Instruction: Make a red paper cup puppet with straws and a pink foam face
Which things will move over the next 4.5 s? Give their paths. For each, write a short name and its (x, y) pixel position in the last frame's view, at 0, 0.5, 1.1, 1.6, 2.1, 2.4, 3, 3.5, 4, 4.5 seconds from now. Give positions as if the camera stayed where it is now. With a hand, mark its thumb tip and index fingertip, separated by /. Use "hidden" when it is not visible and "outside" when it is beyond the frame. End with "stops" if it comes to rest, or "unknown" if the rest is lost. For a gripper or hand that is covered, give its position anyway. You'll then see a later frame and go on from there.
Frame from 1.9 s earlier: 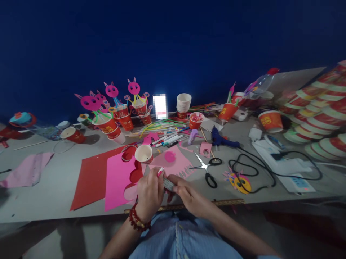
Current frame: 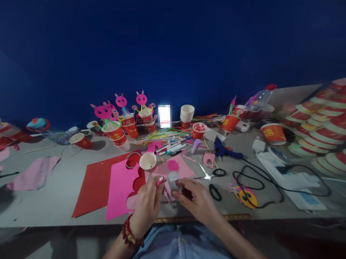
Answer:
bundle of pink and white straws: (159, 183) (165, 181) (163, 182) (154, 196) (152, 201) (153, 202) (156, 198) (159, 199) (162, 199) (165, 196)
roll of clear tape: (174, 181) (175, 183) (174, 187) (177, 190) (177, 193) (181, 200) (183, 194) (184, 195) (186, 191) (186, 189)
left hand: (160, 186)/(162, 178) (163, 181)/(166, 179) (163, 185)/(165, 180) (165, 186)/(162, 194) (163, 186)/(161, 192) (162, 185)/(161, 192) (164, 181)/(168, 183) (166, 183)/(169, 188) (169, 185)/(171, 189) (170, 185)/(173, 192)
right hand: (173, 192)/(173, 187) (171, 189)/(174, 186) (172, 188)/(177, 190) (175, 193)/(183, 194) (175, 196)/(169, 191) (177, 205)/(172, 203) (179, 189)/(181, 196) (177, 196)/(178, 203) (176, 195)/(180, 200) (175, 192)/(178, 197)

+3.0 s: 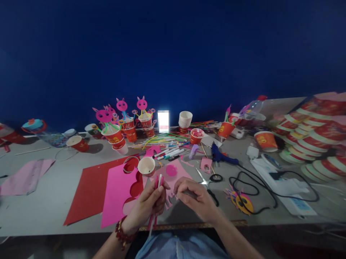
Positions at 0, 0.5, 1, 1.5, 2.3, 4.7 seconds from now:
bundle of pink and white straws: (155, 202) (158, 204) (161, 203) (163, 201) (165, 187) (166, 188)
roll of clear tape: (182, 198) (184, 199) (185, 195) (185, 193) (181, 190) hidden
left hand: (163, 186)/(167, 188) (165, 187)/(167, 193) (168, 189)/(170, 194) (169, 190)/(172, 197) (167, 187)/(172, 189) (169, 187)/(174, 193)
right hand: (178, 193)/(180, 200) (176, 200)/(177, 207) (176, 199)/(180, 204) (175, 196)/(177, 201) (173, 189)/(177, 196) (170, 181)/(175, 190)

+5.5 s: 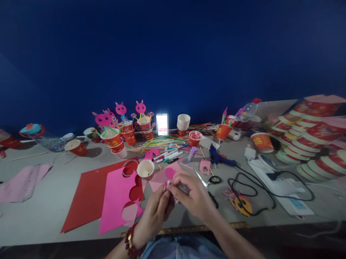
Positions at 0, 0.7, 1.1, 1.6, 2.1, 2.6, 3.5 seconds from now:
bundle of pink and white straws: (165, 190) (163, 205) (166, 197) (170, 194) (165, 194) (160, 204) (163, 215)
roll of clear tape: hidden (183, 193) (182, 194) (182, 191) (177, 196) (170, 187) (170, 190)
left hand: (169, 190)/(175, 199) (170, 194)/(171, 207) (171, 196)/(172, 211) (172, 198)/(174, 206) (167, 193)/(170, 204) (169, 191)/(170, 205) (176, 208)/(173, 225)
right hand: (170, 183)/(176, 191) (173, 190)/(168, 189) (173, 193)/(167, 195) (175, 195)/(171, 193) (184, 188)/(182, 188) (175, 194)/(176, 194) (177, 197)/(173, 194)

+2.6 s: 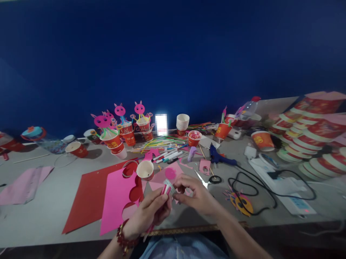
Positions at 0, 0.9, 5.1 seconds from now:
bundle of pink and white straws: (159, 204) (162, 215) (155, 206)
roll of clear tape: (169, 188) (169, 190) (176, 198)
left hand: (167, 192)/(169, 205) (175, 208)/(172, 226) (162, 183)/(165, 202)
right hand: (173, 195)/(175, 195) (176, 197)/(172, 194) (178, 210)/(182, 207)

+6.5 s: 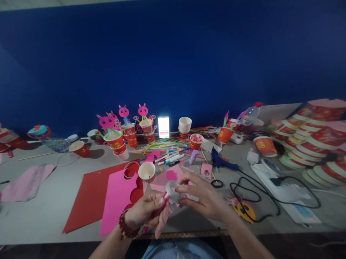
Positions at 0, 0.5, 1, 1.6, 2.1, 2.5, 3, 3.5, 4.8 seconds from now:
bundle of pink and white straws: (155, 212) (157, 219) (164, 219) (162, 214) (161, 210) (160, 212) (164, 187) hidden (163, 232)
roll of clear tape: (174, 192) (171, 194) (172, 196) (171, 193) (179, 201) (182, 198) (180, 200) (145, 198) (176, 191)
black-handled scissors: (209, 187) (209, 187) (209, 187) (209, 187) (209, 187) (209, 187) (209, 187) (209, 187) (223, 202)
left hand: (164, 196)/(166, 218) (170, 209)/(168, 233) (181, 210)/(178, 234) (175, 192)/(175, 203) (165, 186)/(171, 199) (164, 186)/(170, 201) (166, 188)/(168, 180) (173, 198)/(171, 188) (186, 211)/(196, 198)
right hand: (181, 200)/(175, 192) (180, 197)/(173, 193) (181, 196)/(174, 197) (171, 205)/(173, 199) (183, 213)/(183, 207) (187, 208)/(184, 202) (182, 212)/(183, 204) (157, 250)/(153, 200) (225, 209)/(228, 207)

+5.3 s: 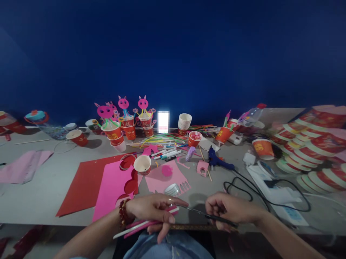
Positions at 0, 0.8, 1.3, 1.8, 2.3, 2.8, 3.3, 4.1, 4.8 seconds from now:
bundle of pink and white straws: (148, 223) (153, 216) (157, 215) (153, 219) (163, 213) (164, 212) (164, 212) (163, 204) (166, 201)
roll of clear tape: (172, 191) (179, 190) (179, 190) (179, 190) (183, 188) (180, 189) (178, 186) (187, 169) (190, 168)
black-handled scissors: (210, 216) (203, 211) (206, 188) (204, 186) (203, 181) stops
left hand: (177, 217)/(192, 208) (181, 219)/(195, 219) (184, 214)/(194, 211) (177, 211)/(181, 209) (181, 189)/(181, 192) (177, 194)/(179, 193) (175, 193)/(176, 191) (170, 185)/(171, 180) (170, 182)/(173, 176)
right hand: (217, 224)/(213, 218) (206, 220)/(209, 215) (209, 197)/(214, 197) (209, 190)/(210, 192) (189, 190)/(188, 184) (187, 186)/(185, 188) (184, 189)/(186, 193) (186, 174)/(187, 171) (168, 193)/(168, 182)

